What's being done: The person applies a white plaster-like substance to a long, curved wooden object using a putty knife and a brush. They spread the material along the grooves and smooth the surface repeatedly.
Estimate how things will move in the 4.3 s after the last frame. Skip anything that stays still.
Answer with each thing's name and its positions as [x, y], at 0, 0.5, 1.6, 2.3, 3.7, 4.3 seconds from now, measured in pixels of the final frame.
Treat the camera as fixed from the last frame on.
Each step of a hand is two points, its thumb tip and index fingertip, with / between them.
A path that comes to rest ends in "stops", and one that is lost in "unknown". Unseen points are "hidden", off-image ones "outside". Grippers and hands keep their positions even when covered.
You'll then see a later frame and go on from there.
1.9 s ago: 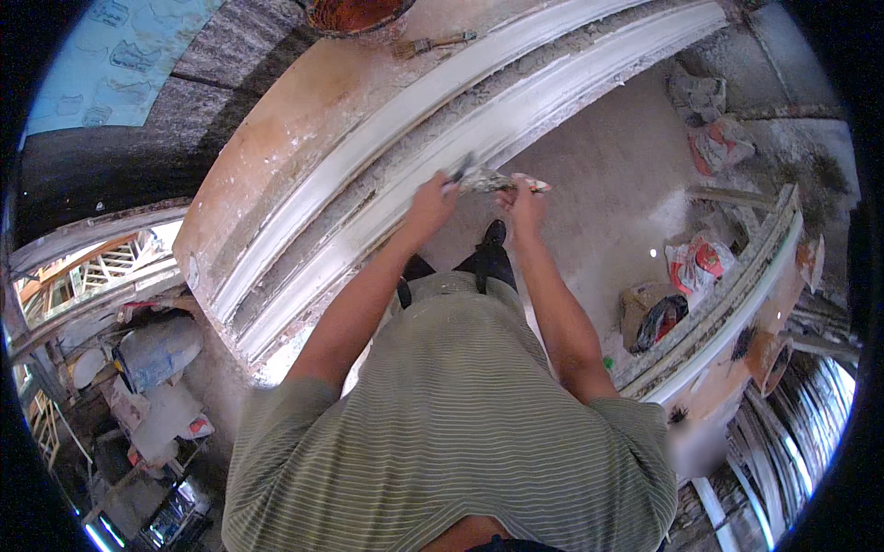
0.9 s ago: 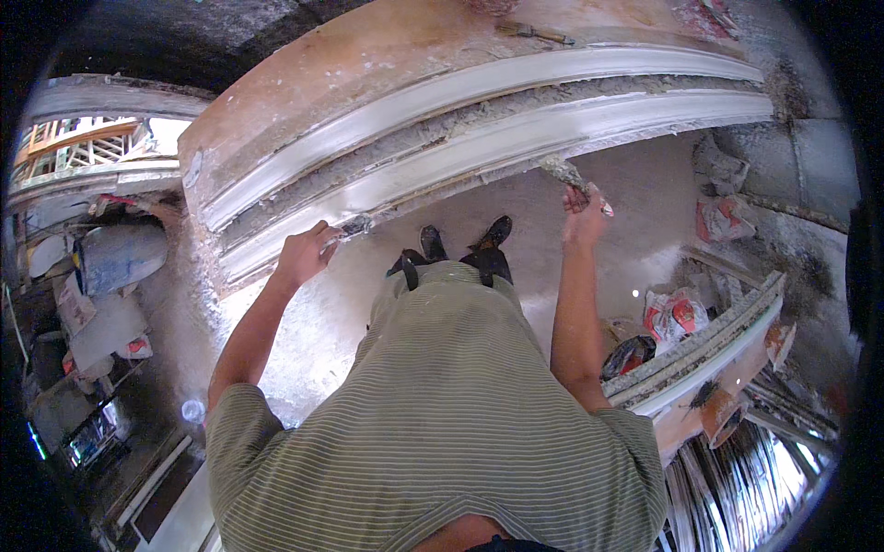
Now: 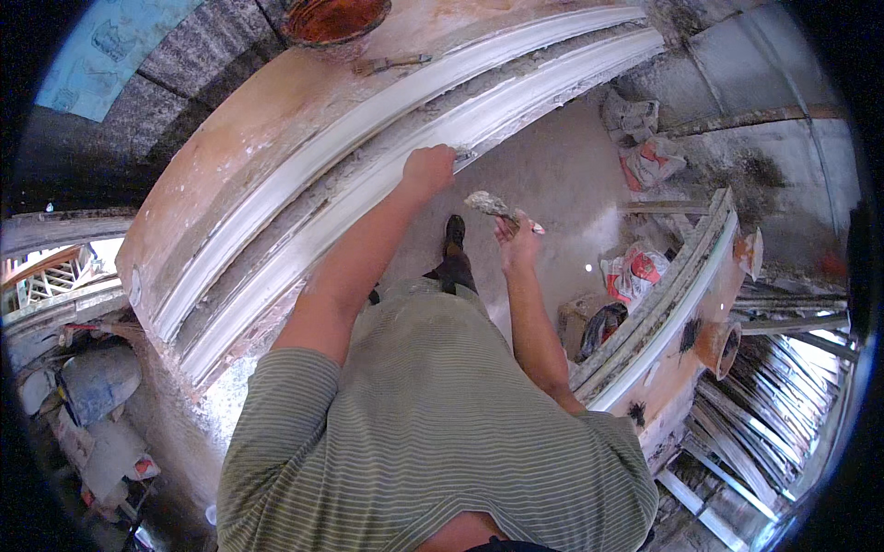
narrow metal putty knife: [457, 155] [444, 159] [509, 126] [424, 188] [304, 234] [316, 219]
plaster-caked brush with red handle: [504, 211] [505, 163] [557, 134] [508, 192] [478, 179] [469, 182]
left hand: [444, 170]/[441, 165] [443, 168]/[433, 167] [501, 142]/[496, 135] [416, 210]/[411, 196] [297, 253]/[297, 240] [309, 233]/[312, 223]
right hand: [520, 213]/[514, 214] [515, 161]/[513, 161] [571, 135]/[566, 137] [527, 191]/[522, 191] [492, 178]/[489, 175] [483, 179]/[479, 180]

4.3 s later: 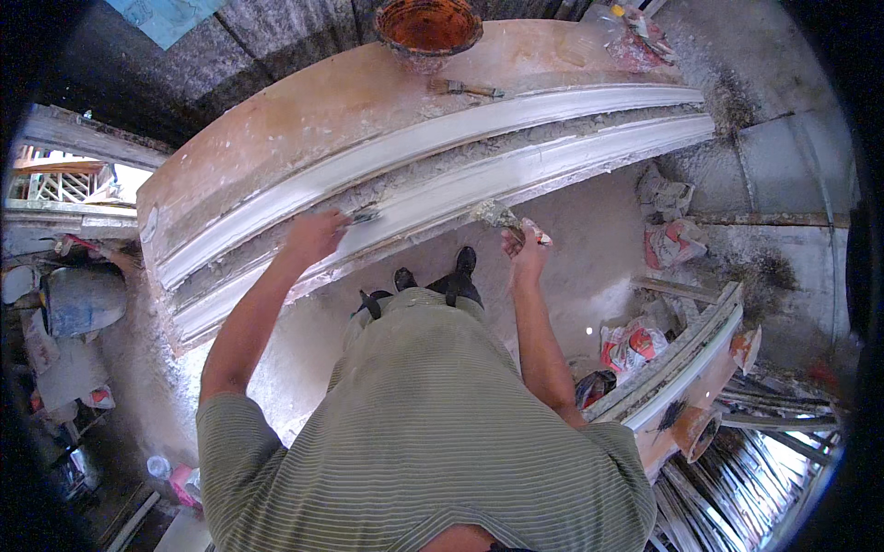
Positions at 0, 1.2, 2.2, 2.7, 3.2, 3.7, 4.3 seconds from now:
narrow metal putty knife: [356, 218] [377, 210] [421, 188] [460, 177] [473, 175] [548, 150] [389, 203]
plaster-caked brush with red handle: [511, 224] [527, 234] [537, 236] [566, 214] [600, 147] [601, 147] [588, 189]
left hand: [346, 230]/[351, 221] [363, 222]/[368, 212] [409, 198]/[414, 189] [449, 186]/[450, 179] [463, 184]/[465, 176] [532, 163]/[530, 156] [386, 213]/[382, 213]
right hand: [525, 224]/[521, 225] [543, 240]/[539, 239] [551, 240]/[548, 240] [576, 216]/[572, 216] [594, 152]/[594, 150] [608, 146]/[608, 143] [600, 187]/[599, 186]

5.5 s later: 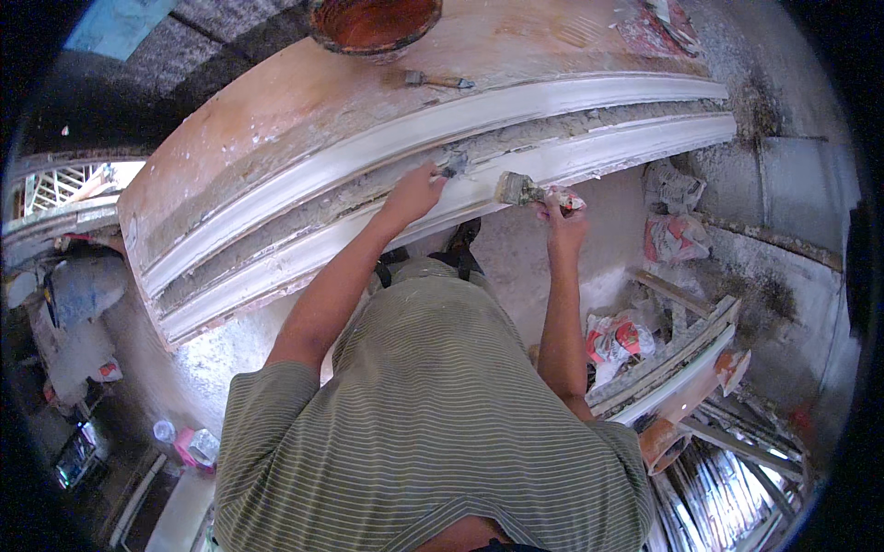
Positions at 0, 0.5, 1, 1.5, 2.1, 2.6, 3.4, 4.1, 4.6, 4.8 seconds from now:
narrow metal putty knife: [450, 167] [502, 150] [531, 137] [520, 143] [522, 151] [435, 158] [326, 231] [343, 221] [351, 224] [356, 208]
plaster-caked brush with red handle: [539, 195] [573, 198] [588, 199] [598, 197] [594, 200] [555, 226] [508, 159] [459, 204] [625, 207] [607, 233]
left hand: [441, 182]/[433, 173] [494, 159]/[482, 153] [528, 148]/[514, 146] [513, 156]/[502, 146] [514, 163]/[511, 150] [447, 167]/[442, 152] [330, 250]/[325, 240] [346, 240]/[340, 231] [367, 227]/[363, 213] [371, 211]/[368, 197]
right hand: [550, 194]/[552, 190] [585, 200]/[584, 198] [600, 201]/[597, 199] [608, 200]/[605, 198] [604, 206]/[603, 202] [562, 228]/[563, 226] [496, 168]/[502, 156] [459, 206]/[464, 199] [626, 209]/[630, 213] [614, 239]/[611, 245]

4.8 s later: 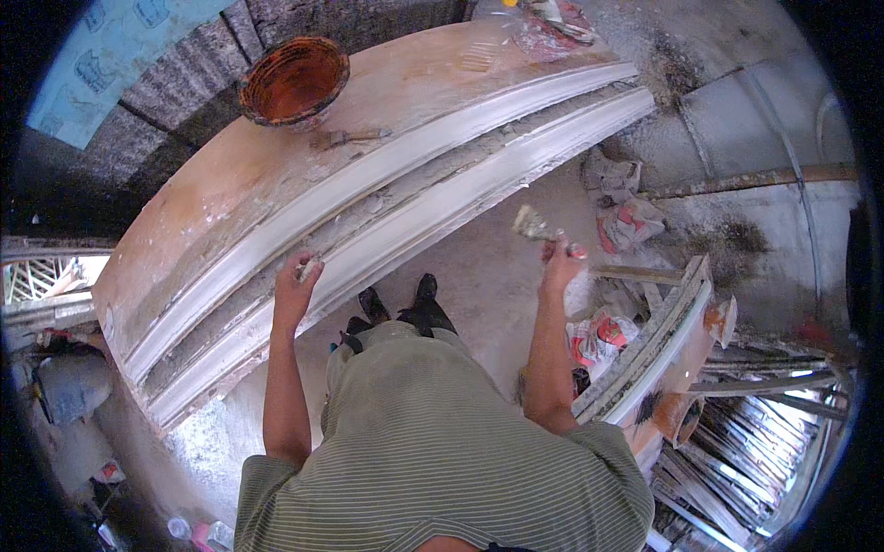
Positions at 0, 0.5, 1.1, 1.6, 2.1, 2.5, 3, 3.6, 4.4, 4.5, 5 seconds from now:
narrow metal putty knife: [308, 265] [337, 239] [335, 204] [358, 201] [368, 202] [462, 146] [461, 139] [512, 114] [539, 101] [543, 98] [552, 92]
plaster-caked brush with red handle: [548, 233] [538, 238] [443, 120] [411, 173] [614, 160] [559, 162] [564, 178] [590, 172] [615, 194] [618, 197] [631, 223]
left hand: [322, 266]/[317, 254] [349, 241]/[344, 228] [341, 224]/[331, 220] [363, 222]/[353, 218] [363, 213]/[361, 204] [451, 156]/[445, 149] [452, 154]/[442, 154] [507, 123]/[494, 124] [538, 108]/[526, 107] [540, 106]/[528, 105] [553, 97]/[542, 97]
right hand: [556, 237]/[556, 243] [540, 238]/[542, 236] [442, 118]/[445, 118] [423, 172]/[419, 162] [608, 164]/[614, 160] [562, 166]/[564, 163] [568, 182]/[569, 178] [591, 178]/[590, 174] [617, 197]/[617, 196] [621, 201]/[621, 199] [632, 225]/[631, 225]

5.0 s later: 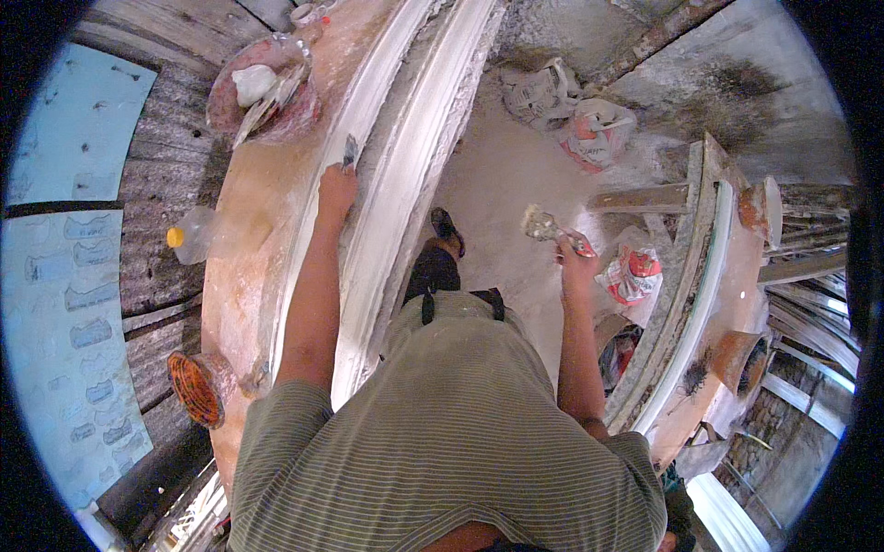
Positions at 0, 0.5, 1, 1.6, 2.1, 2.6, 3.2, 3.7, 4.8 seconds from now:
narrow metal putty knife: [348, 156] [375, 116] [374, 118] [369, 134] [393, 110] [349, 304] [306, 358] [310, 318] [299, 280]
plaster-caked brush with red handle: [558, 232] [543, 136] [523, 124] [516, 118] [553, 105] [500, 102] [453, 140] [411, 197] [426, 181]
left hand: [352, 165]/[346, 172] [378, 127]/[370, 130] [377, 131]/[371, 133] [371, 146]/[365, 148] [397, 120]/[388, 119] [365, 313]/[359, 311] [316, 378]/[303, 368] [317, 344]/[310, 325] [301, 292]/[301, 289]
right hand: [559, 237]/[561, 231] [545, 138]/[547, 135] [524, 126]/[526, 123] [514, 122]/[517, 117] [555, 110]/[557, 107] [504, 101]/[502, 97] [455, 139]/[455, 134] [409, 195]/[411, 188] [432, 187]/[434, 176]

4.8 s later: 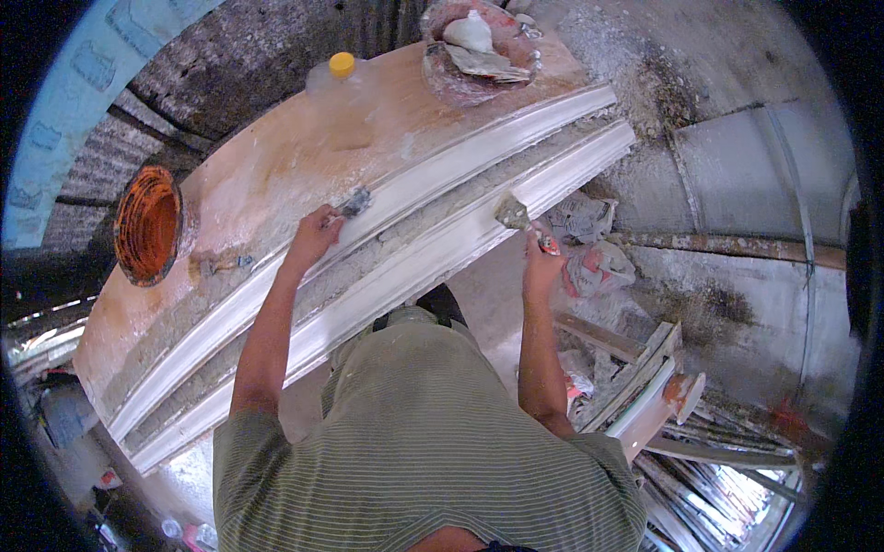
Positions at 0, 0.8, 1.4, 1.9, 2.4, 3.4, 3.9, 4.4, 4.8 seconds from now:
narrow metal putty knife: [348, 208] [404, 177] [420, 154] [415, 170] [439, 145] [235, 275] [277, 243] [254, 271] [293, 241]
plaster-caked brush with red handle: [526, 224] [520, 243] [513, 233] [502, 232] [477, 212] [438, 162] [354, 252] [476, 210] [441, 199]
left hand: [344, 221]/[340, 217] [399, 185]/[389, 183] [420, 165]/[410, 169] [416, 177]/[407, 180] [430, 156]/[422, 159] [240, 291]/[243, 289] [270, 267]/[267, 260] [249, 285]/[244, 278] [289, 255]/[285, 249]
right hand: [529, 231]/[533, 224] [525, 249]/[527, 243] [514, 238]/[517, 231] [502, 237]/[505, 229] [475, 219]/[479, 209] [456, 176]/[441, 167] [364, 256]/[366, 240] [479, 212]/[482, 206] [444, 203]/[446, 194]

